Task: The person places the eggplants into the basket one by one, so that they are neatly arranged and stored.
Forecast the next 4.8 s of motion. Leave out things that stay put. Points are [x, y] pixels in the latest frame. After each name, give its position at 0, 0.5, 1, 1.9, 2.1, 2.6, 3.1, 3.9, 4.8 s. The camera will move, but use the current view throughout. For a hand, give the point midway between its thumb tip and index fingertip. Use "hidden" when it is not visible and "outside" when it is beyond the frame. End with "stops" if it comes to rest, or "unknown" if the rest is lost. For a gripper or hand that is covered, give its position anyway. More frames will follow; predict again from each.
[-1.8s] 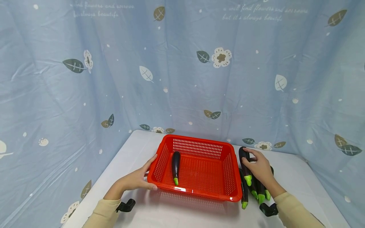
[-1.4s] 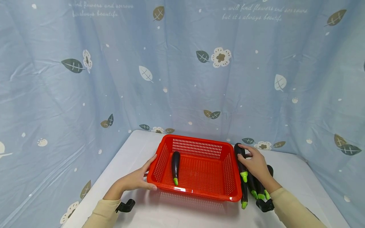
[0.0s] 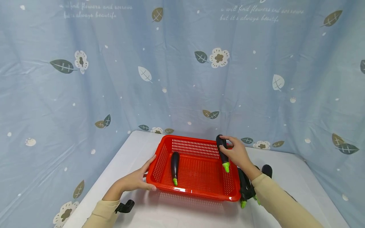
dark purple eggplant with green stem: [222, 153] [216, 151] [207, 155] [199, 158] [196, 161] [190, 163] [187, 166] [182, 168] [182, 168]
right hand: [220, 143] [213, 142] [204, 146] [194, 150] [191, 152] [184, 156] [180, 158] [180, 160] [186, 158]

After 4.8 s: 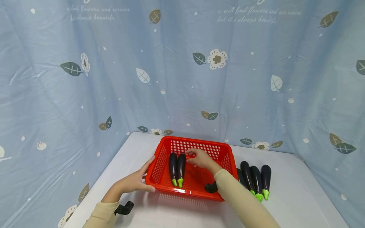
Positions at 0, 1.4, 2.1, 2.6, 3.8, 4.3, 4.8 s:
right hand: [185, 159] [198, 153] [206, 150] [211, 147] [227, 147] [232, 151] [239, 155]

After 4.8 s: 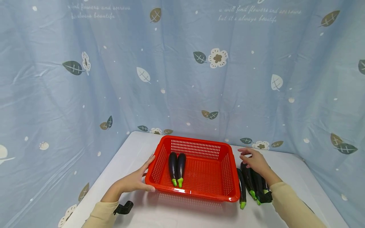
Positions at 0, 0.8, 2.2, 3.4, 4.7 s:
right hand: [239, 155] [250, 163] [266, 168] [266, 172] [270, 175]

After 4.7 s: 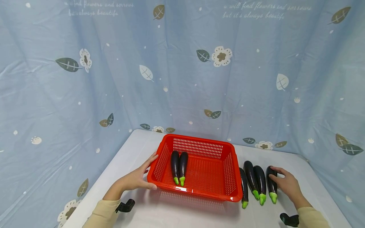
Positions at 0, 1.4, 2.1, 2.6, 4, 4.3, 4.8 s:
dark purple eggplant with green stem: [272, 183] [269, 178] [264, 174] [258, 172] [247, 163] [246, 160] [243, 157]
right hand: [272, 173] [269, 167] [264, 164] [257, 162] [245, 153] [243, 150] [241, 146]

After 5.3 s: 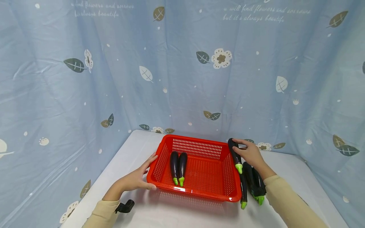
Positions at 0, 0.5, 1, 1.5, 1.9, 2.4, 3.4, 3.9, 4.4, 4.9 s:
dark purple eggplant with green stem: [235, 155] [230, 153] [224, 152] [216, 155] [211, 157] [206, 160] [197, 165] [195, 166] [190, 169] [189, 170]
right hand: [233, 145] [228, 143] [221, 142] [212, 145] [208, 147] [201, 151] [192, 157] [190, 159] stops

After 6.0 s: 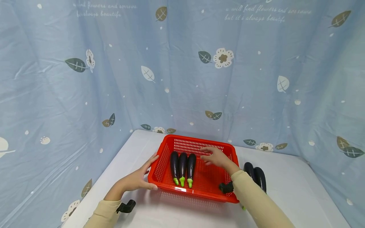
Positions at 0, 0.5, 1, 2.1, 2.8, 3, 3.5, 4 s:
right hand: [199, 156] [205, 151] [213, 149] [229, 148] [238, 152] [242, 154] [248, 159] [254, 164]

